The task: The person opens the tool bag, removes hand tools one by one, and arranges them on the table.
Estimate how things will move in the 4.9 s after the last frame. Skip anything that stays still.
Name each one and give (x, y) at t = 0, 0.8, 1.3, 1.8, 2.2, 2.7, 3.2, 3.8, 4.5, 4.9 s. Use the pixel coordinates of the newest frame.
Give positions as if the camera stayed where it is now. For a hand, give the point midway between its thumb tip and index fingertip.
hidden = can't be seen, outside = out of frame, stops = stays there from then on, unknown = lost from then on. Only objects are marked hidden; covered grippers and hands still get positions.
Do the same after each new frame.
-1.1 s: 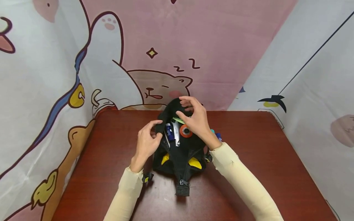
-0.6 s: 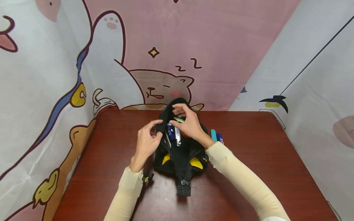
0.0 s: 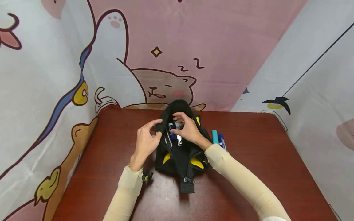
blue and white glue stick: (172, 131) (172, 131) (173, 128) (173, 130) (173, 130) (173, 131) (174, 132) (177, 132) (177, 132) (180, 130)
right hand: (175, 123) (173, 125) (173, 128) (173, 131) (173, 131) (174, 130) (175, 129) (179, 130) (180, 130) (182, 129)

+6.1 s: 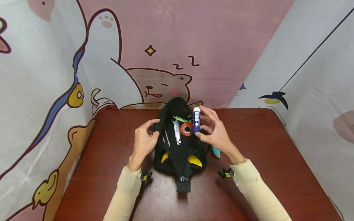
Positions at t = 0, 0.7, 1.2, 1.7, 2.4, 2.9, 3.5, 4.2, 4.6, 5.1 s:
blue and white glue stick: (196, 120) (216, 121) (226, 125) (230, 131) (229, 136) (226, 139) stops
right hand: (202, 120) (223, 121) (234, 125) (237, 131) (236, 135) (232, 137) (231, 137) (234, 134) (232, 124) (219, 117)

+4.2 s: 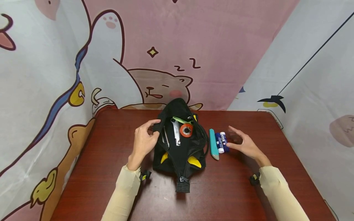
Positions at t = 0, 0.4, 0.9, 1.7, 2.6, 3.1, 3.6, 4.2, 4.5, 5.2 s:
orange tape roll: (186, 130) (186, 130) (186, 130) (186, 130) hidden hidden hidden hidden hidden (179, 134)
right hand: (233, 135) (232, 126) (219, 119) (192, 113) (175, 121) (177, 125) (178, 128) (177, 129) stops

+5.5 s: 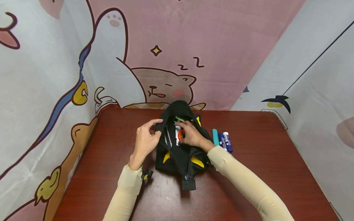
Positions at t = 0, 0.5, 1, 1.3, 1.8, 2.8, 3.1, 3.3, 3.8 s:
orange tape roll: (183, 135) (183, 136) (181, 133) (182, 132) (184, 130) (213, 121) (221, 121) (226, 122) (235, 130)
right hand: (181, 133) (182, 133) (181, 132) (182, 132) (183, 131) (213, 119) (223, 119) (228, 119) (238, 127)

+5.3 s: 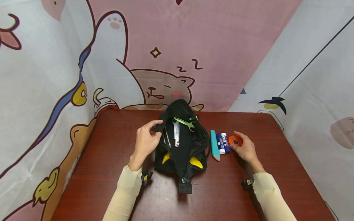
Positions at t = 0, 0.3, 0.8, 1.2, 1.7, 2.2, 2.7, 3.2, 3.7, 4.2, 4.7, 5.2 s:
right hand: (237, 139) (238, 139) (237, 126) (226, 117) (207, 108) (187, 109) (180, 116) (176, 120) (176, 122) (173, 126) stops

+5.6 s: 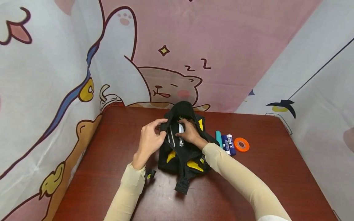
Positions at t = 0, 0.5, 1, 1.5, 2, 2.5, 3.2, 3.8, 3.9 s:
silver nail clipper: (181, 133) (182, 134) (181, 135) (181, 132) (183, 131) (188, 126) (214, 128) (238, 134) (242, 136)
right hand: (181, 128) (183, 130) (183, 130) (183, 127) (184, 126) (191, 122) (219, 123) (244, 130) (248, 132)

